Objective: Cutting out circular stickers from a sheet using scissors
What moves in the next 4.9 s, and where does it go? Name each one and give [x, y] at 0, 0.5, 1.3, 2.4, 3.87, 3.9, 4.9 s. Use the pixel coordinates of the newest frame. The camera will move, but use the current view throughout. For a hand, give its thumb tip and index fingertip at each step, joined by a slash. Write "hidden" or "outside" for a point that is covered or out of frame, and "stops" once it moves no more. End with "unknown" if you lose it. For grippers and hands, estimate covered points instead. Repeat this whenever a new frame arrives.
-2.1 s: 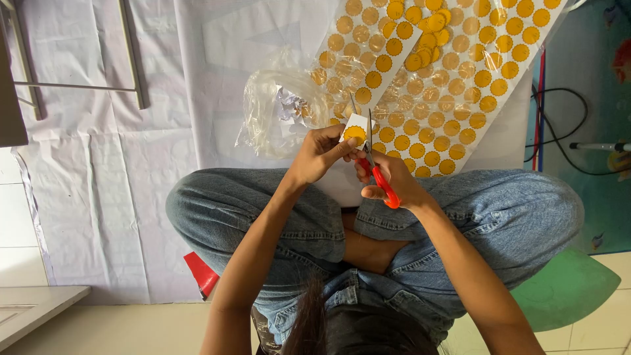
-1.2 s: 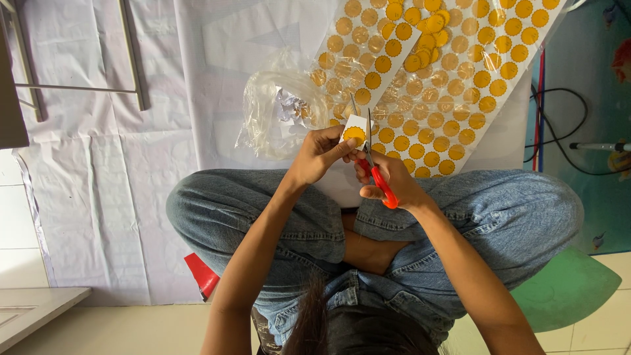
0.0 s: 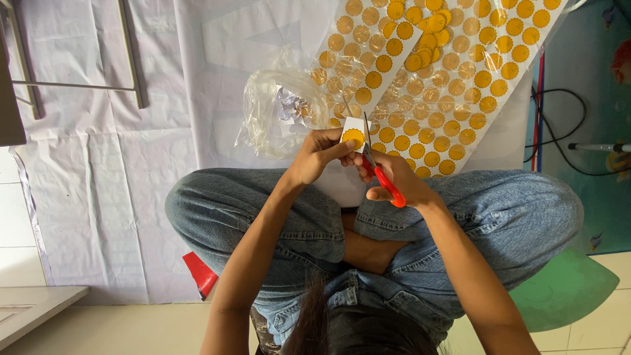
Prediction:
right hand: [363, 199]/[361, 174] [360, 193]/[357, 171] [366, 194]/[364, 177] [359, 190]/[359, 166] [354, 187]/[356, 162] stops

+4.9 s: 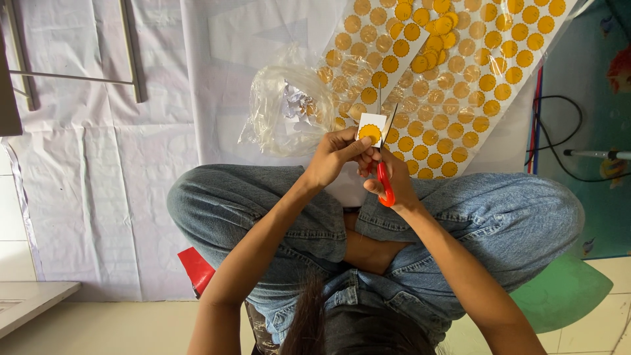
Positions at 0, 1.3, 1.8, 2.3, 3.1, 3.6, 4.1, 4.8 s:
left hand: [371, 137]/[371, 152] [363, 129]/[363, 139] [370, 137]/[367, 149] [366, 132]/[365, 145] [363, 135]/[362, 144] [363, 135]/[361, 145] [364, 135]/[362, 147] [369, 135]/[366, 150]

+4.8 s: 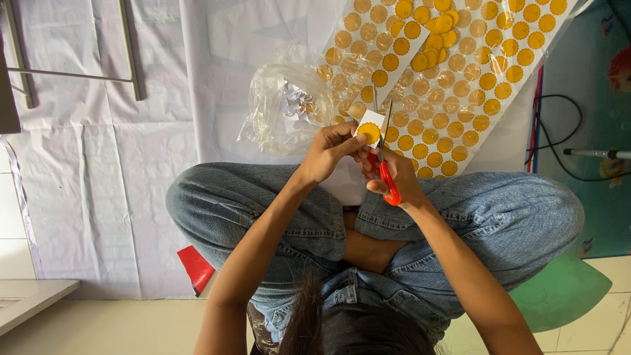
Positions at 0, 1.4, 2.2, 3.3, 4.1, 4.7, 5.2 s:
red-handled scissors: [381, 156] [369, 159] [375, 169] [371, 179] [371, 178] [372, 188] [373, 192]
small white paper piece with one yellow circle sticker: [370, 130] [356, 136] [373, 149] [366, 154] [364, 155] [367, 163] [366, 166]
left hand: [369, 135]/[365, 149] [355, 141]/[350, 147] [373, 168]/[368, 158] [369, 169]/[368, 162] [365, 170]/[360, 169] [368, 178]/[365, 179] [366, 179]/[367, 177]
right hand: [361, 187]/[362, 160] [353, 190]/[354, 168] [356, 191]/[359, 179] [362, 208]/[352, 183] [362, 207]/[355, 185] [357, 219]/[353, 195] [361, 230]/[353, 197]

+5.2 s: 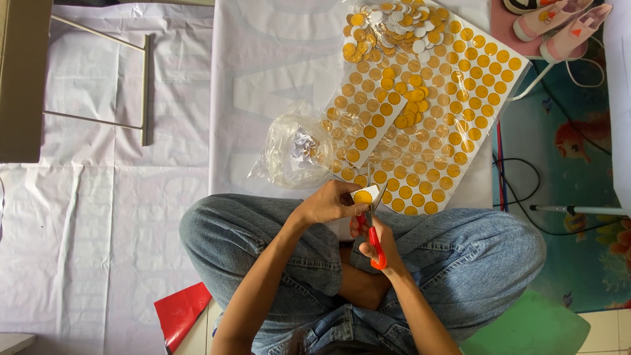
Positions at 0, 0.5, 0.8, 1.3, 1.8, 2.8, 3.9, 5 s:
left hand: [363, 207]/[364, 206] [364, 209]/[364, 209] [363, 211]/[363, 211] [365, 214]/[363, 213] [365, 214]/[364, 215] [365, 211]/[365, 213] [372, 214]/[371, 217] [375, 218]/[373, 222]
right hand: [361, 250]/[352, 226] [360, 252]/[355, 226] [362, 255]/[358, 227] [366, 254]/[362, 234] [363, 254]/[361, 235] [358, 249]/[360, 234] [354, 249]/[354, 228] [351, 246]/[358, 228]

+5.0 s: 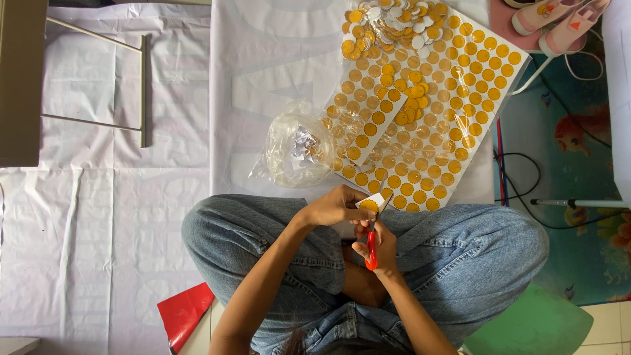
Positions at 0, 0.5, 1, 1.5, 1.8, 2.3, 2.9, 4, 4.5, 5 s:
red-handled scissors: [372, 225] [377, 214] [394, 209] [431, 159] [410, 179] [415, 186] [420, 189] [429, 196] stops
small white paper piece with one yellow circle sticker: [370, 204] [379, 194] [392, 190] [417, 137] [399, 160] [420, 171] [420, 172] [417, 174] [407, 179] [404, 180]
left hand: [376, 216]/[374, 219] [358, 183]/[358, 200] [383, 152]/[382, 133] [412, 158]/[394, 126] [400, 167]/[405, 168] [424, 177]/[419, 187] [422, 178]/[419, 188] [432, 181]/[424, 184] [411, 186]/[401, 188] [408, 186]/[398, 189]
right hand: [352, 244]/[359, 226] [360, 226]/[360, 223] [376, 225]/[376, 220] [417, 188]/[422, 155] [398, 210]/[397, 187] [417, 225]/[393, 190] [420, 227]/[398, 188] [438, 239]/[409, 210] [434, 241]/[413, 213] [426, 239]/[412, 213]

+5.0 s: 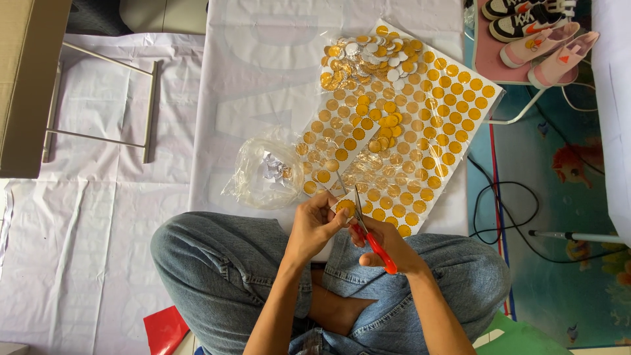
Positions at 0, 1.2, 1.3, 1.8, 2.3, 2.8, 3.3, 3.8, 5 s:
left hand: [348, 212]/[340, 214] [359, 208]/[350, 218] [358, 208]/[349, 218] [359, 209]/[353, 217] [361, 210]/[354, 218] [363, 211]/[355, 216] [359, 212]/[353, 213] [354, 210]/[348, 211] [350, 204]/[343, 217]
right hand: [356, 265]/[353, 239] [353, 260]/[351, 234] [353, 260]/[351, 234] [353, 260]/[349, 232] [359, 259]/[350, 225] [359, 263]/[350, 229] [362, 267]/[350, 232] [363, 266]/[354, 238] [358, 265]/[356, 242]

